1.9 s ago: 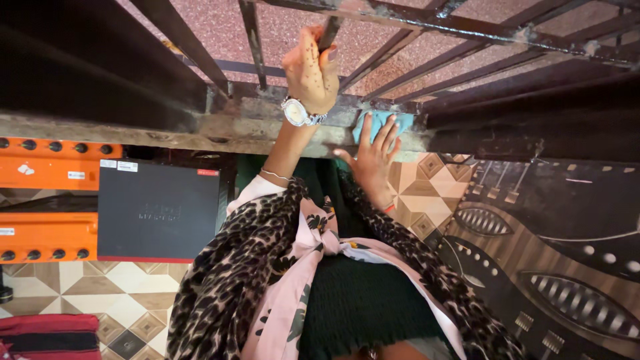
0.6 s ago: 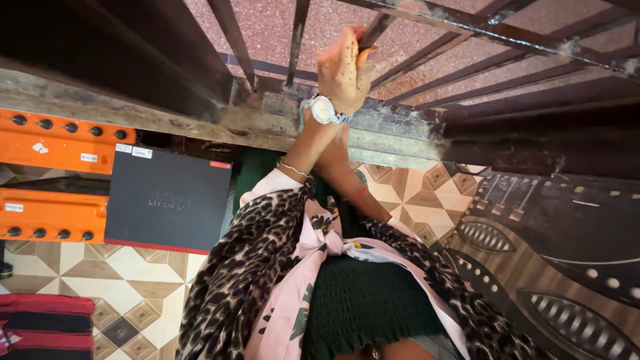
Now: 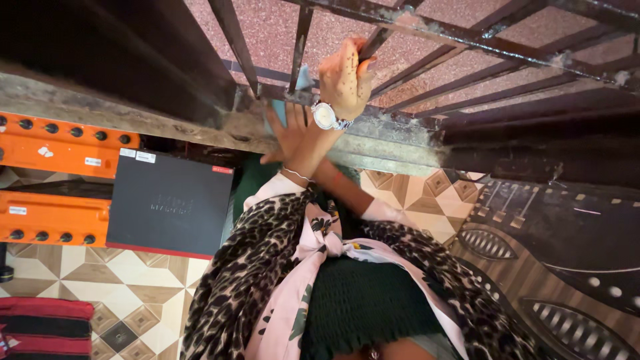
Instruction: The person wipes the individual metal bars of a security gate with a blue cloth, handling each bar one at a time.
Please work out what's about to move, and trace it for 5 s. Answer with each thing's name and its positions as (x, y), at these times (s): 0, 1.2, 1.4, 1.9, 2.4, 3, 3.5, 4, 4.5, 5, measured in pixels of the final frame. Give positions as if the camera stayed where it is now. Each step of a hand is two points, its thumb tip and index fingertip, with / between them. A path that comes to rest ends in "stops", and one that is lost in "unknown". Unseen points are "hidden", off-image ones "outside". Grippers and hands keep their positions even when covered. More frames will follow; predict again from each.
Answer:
blue cloth: (286, 105) (283, 77) (292, 97) (290, 97) (348, 126) (387, 135) (404, 133) (411, 135) (440, 141) (400, 135)
left hand: (369, 56)/(365, 43) (367, 55)/(359, 39) (365, 56)/(354, 35) (358, 54)/(352, 36) (364, 57)/(351, 35) (363, 61)/(349, 32) (366, 55)/(358, 37) stops
right hand: (261, 163)/(270, 106) (248, 138)/(266, 74) (260, 166)/(270, 102) (266, 150)/(277, 99) (313, 160)/(334, 119) (336, 169)/(377, 128) (359, 150)/(401, 122) (366, 149)/(408, 124) (422, 150)/(437, 133) (391, 162)/(395, 136)

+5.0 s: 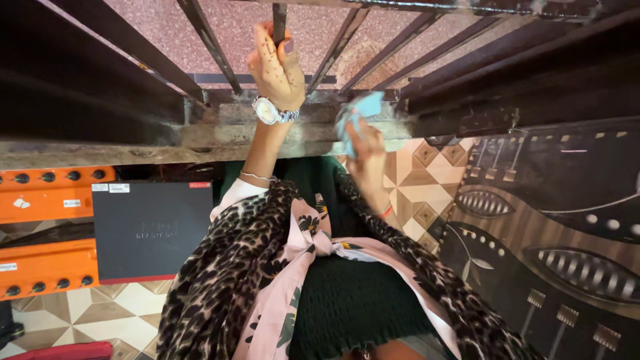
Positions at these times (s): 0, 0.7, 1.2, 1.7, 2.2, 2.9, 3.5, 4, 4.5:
blue cloth: (359, 116) (322, 111) (314, 113) (253, 112) (216, 97) (316, 83) (270, 79) (283, 22) (282, 81)
left hand: (287, 41)/(281, 27) (286, 36)/(277, 18) (286, 36)/(279, 19) (286, 41)/(276, 24) (298, 42)/(293, 32) (292, 57)/(287, 45) (248, 86)/(242, 69) (261, 84)/(236, 55) (276, 107)/(259, 85)
right hand: (357, 145)/(353, 118) (327, 145)/(316, 113) (314, 140)/(301, 115) (265, 137)/(257, 117) (231, 125)/(214, 104) (332, 97)/(340, 77) (265, 91)/(270, 77) (265, 27)/(272, 27) (291, 112)/(281, 84)

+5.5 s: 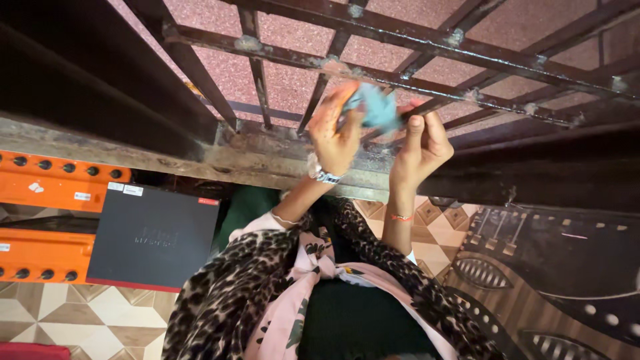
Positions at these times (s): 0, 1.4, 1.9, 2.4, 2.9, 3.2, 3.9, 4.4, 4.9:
blue cloth: (375, 108) (357, 124) (367, 125) (370, 116) (396, 106) (368, 132) (406, 110) (337, 133) (343, 97)
left hand: (360, 105)/(353, 87) (333, 98)/(343, 93) (331, 131)/(330, 122) (367, 112)/(344, 89) (388, 99)/(377, 81) (359, 123)/(350, 111) (391, 101)/(380, 72) (326, 142)/(320, 127) (312, 81)/(294, 59)
right hand: (416, 114)/(418, 100) (402, 114)/(394, 110) (408, 118)/(398, 111) (406, 116)/(398, 110) (410, 116)/(411, 110) (414, 116)/(404, 107) (418, 117)/(414, 105) (420, 116)/(408, 107) (424, 118)/(414, 105)

